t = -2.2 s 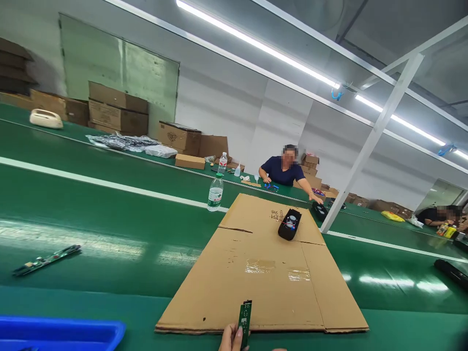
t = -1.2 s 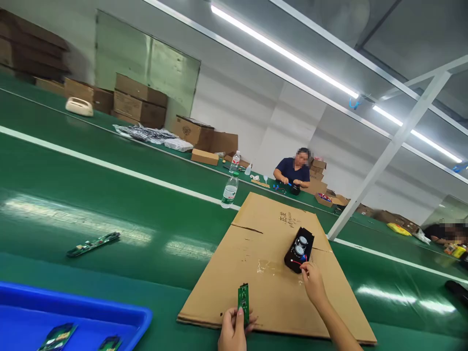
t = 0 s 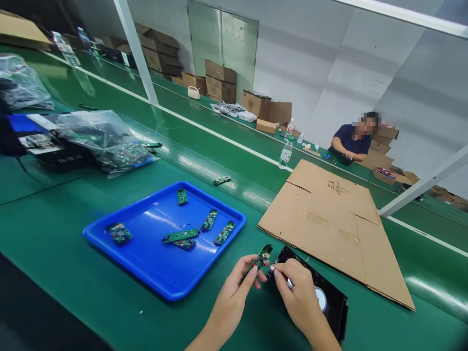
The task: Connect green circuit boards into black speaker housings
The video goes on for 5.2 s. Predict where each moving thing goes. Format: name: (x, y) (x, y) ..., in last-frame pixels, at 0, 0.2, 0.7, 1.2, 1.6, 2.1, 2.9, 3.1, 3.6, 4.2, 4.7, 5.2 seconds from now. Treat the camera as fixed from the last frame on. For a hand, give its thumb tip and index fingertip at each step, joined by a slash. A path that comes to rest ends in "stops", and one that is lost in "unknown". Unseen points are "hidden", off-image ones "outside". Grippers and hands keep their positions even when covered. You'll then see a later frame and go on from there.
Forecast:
green circuit board: (257, 263) (265, 271) (265, 284) (267, 289) (270, 290) (269, 293) (288, 300) (293, 289) (299, 287) (299, 288) (299, 289) (296, 285)
left hand: (259, 267)/(262, 262) (267, 276)/(269, 267) (274, 295)/(274, 281) (274, 298)/(278, 280) (275, 298)/(280, 282) (273, 302)/(279, 285) (295, 303)/(289, 292) (300, 292)/(297, 282) (303, 292)/(304, 278) (301, 292)/(307, 282) (301, 285)/(308, 285) (301, 282)/(302, 276)
right hand: (275, 270)/(267, 275) (279, 273)/(273, 283) (278, 286)/(279, 305) (278, 290)/(277, 308) (277, 287)/(279, 306) (281, 286)/(279, 302) (307, 276)/(303, 279) (313, 290)/(310, 295) (308, 299)/(304, 307) (308, 300)/(299, 305) (305, 294)/(300, 287) (318, 308)/(318, 307)

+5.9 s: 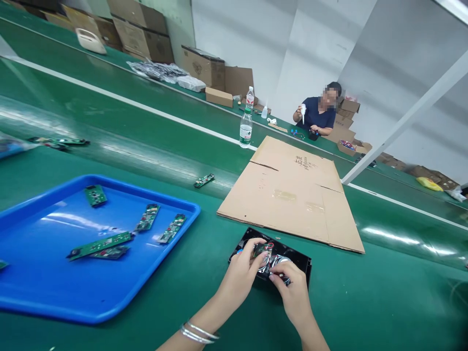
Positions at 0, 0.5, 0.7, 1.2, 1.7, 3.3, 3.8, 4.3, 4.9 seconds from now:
green circuit board: (263, 253) (265, 260) (263, 260) (265, 259) (267, 261) (426, 297) stops
black speaker housing: (271, 260) (271, 260) (271, 260) (271, 260) (271, 260) (415, 304) (398, 288) stops
green circuit board: (204, 180) (204, 180) (204, 180) (204, 180) (204, 180) (226, 184) hidden hidden (108, 295)
black speaker housing: (313, 134) (313, 134) (313, 134) (313, 134) (313, 134) (313, 134) (297, 176) (275, 234) (266, 261)
left hand: (266, 252)/(266, 245) (261, 261)/(269, 254) (259, 261)/(267, 251) (263, 256)/(267, 244) (266, 258)/(276, 252) (219, 188)/(220, 190) unknown
right hand: (273, 275)/(270, 275) (273, 263)/(271, 260) (275, 259)/(272, 261) (273, 266)/(269, 276) (273, 266)/(269, 262) (381, 259)/(395, 256) unknown

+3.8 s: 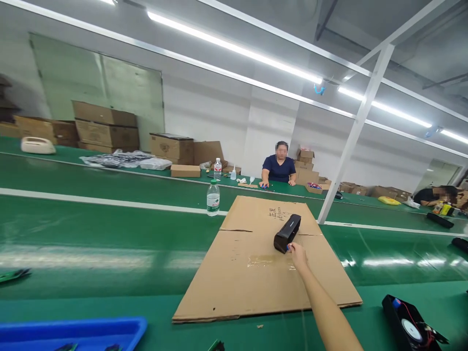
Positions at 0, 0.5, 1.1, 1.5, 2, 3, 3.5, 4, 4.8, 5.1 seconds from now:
black speaker housing: (265, 232) (247, 324) outside outside outside outside stops

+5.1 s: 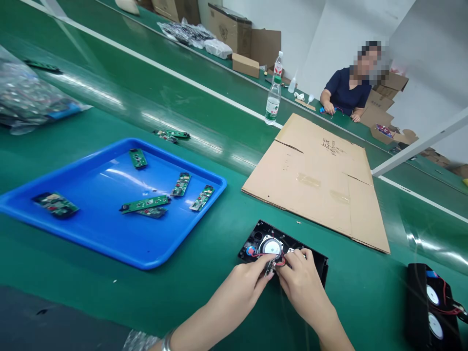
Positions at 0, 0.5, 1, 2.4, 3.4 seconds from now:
left hand: (271, 270)/(282, 260) (271, 268)/(289, 260) (271, 268)/(276, 259) (274, 261)/(276, 255) (274, 263)/(284, 261)
right hand: (282, 265)/(276, 269) (279, 266)/(275, 261) (287, 257)/(283, 254) (284, 265)/(275, 266) (280, 264)/(278, 253)

